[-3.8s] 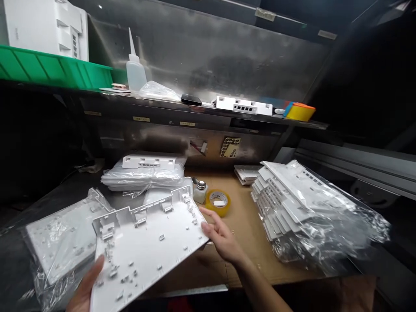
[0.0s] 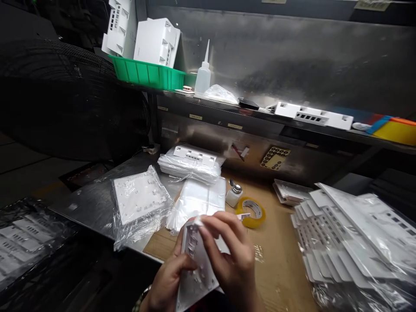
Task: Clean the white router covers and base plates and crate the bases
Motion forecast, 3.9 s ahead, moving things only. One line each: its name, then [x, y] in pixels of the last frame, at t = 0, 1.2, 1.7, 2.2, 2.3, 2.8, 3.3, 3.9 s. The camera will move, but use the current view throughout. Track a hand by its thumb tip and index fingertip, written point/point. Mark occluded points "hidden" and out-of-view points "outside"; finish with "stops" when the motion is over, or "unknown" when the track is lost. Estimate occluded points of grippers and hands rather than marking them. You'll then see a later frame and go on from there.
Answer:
white router base plate: [197, 264] [172, 237] [164, 241] [155, 232] [160, 225] [185, 200] [203, 204] [206, 202]
small white wipe: [198, 222] [250, 210] [251, 214] [252, 219] [252, 220] [248, 203] [227, 207] [219, 213]
left hand: [197, 261]/[190, 223] [166, 232]/[149, 203] [168, 234]/[152, 201] [165, 241]/[147, 208] [172, 236]/[157, 206] [198, 213]/[199, 189] [212, 216]/[212, 194] [218, 222]/[220, 201]
right hand: [212, 227]/[209, 218] [250, 205]/[253, 209] unknown

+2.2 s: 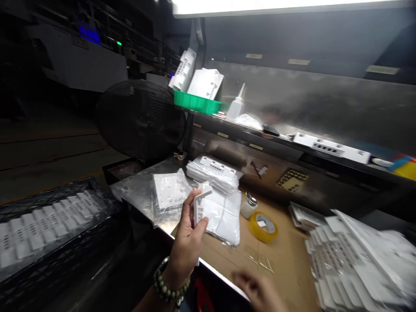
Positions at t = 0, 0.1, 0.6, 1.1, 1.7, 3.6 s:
white router base plate: [200, 206] [204, 202] [218, 192] [230, 197] [233, 196] [84, 286]
small white wipe: [264, 228] [264, 228] [262, 214] [248, 203] [243, 204] hidden
red air blow gun: [203, 296] [203, 296] [203, 296] hidden hidden [196, 300]
left hand: [206, 213]/[197, 190] [211, 211]/[204, 189] [226, 204]/[230, 186] [235, 209]/[238, 192] [239, 213]/[243, 197] [79, 302]/[84, 290]
right hand: [245, 256]/[241, 257] [261, 235]/[257, 235] [261, 212]/[263, 213] [249, 210]/[250, 200] [248, 209]/[248, 204] outside

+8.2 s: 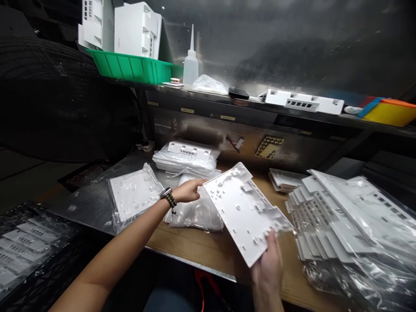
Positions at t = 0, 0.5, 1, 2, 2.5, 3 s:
white router base plate: [246, 212] [237, 246] [278, 272] [347, 228] [383, 205] [386, 208]
red air blow gun: [205, 282] [205, 282] [205, 282] hidden hidden [216, 246]
clear plastic bag: [195, 206] [211, 214] [268, 265] [362, 250] outside outside
left hand: [210, 192]/[211, 187] [211, 203]/[224, 178] [232, 221]/[260, 213] unknown

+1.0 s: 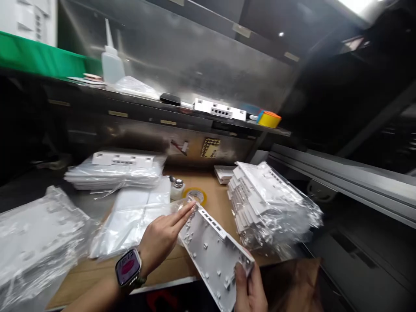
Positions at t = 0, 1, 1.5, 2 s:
white router base plate: [213, 254] [252, 200] [267, 179] [268, 180]
red air blow gun: [162, 300] hidden hidden [170, 257]
clear plastic bag: [208, 251] [261, 212] [284, 194] [287, 194]

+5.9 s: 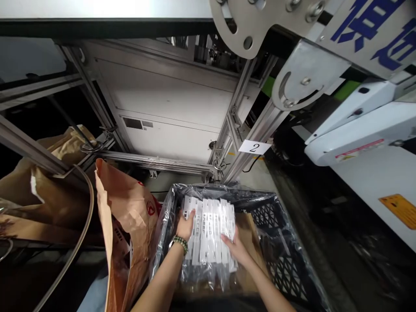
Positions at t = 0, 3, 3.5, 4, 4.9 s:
right hand: [222, 233]/[231, 221] outside unknown

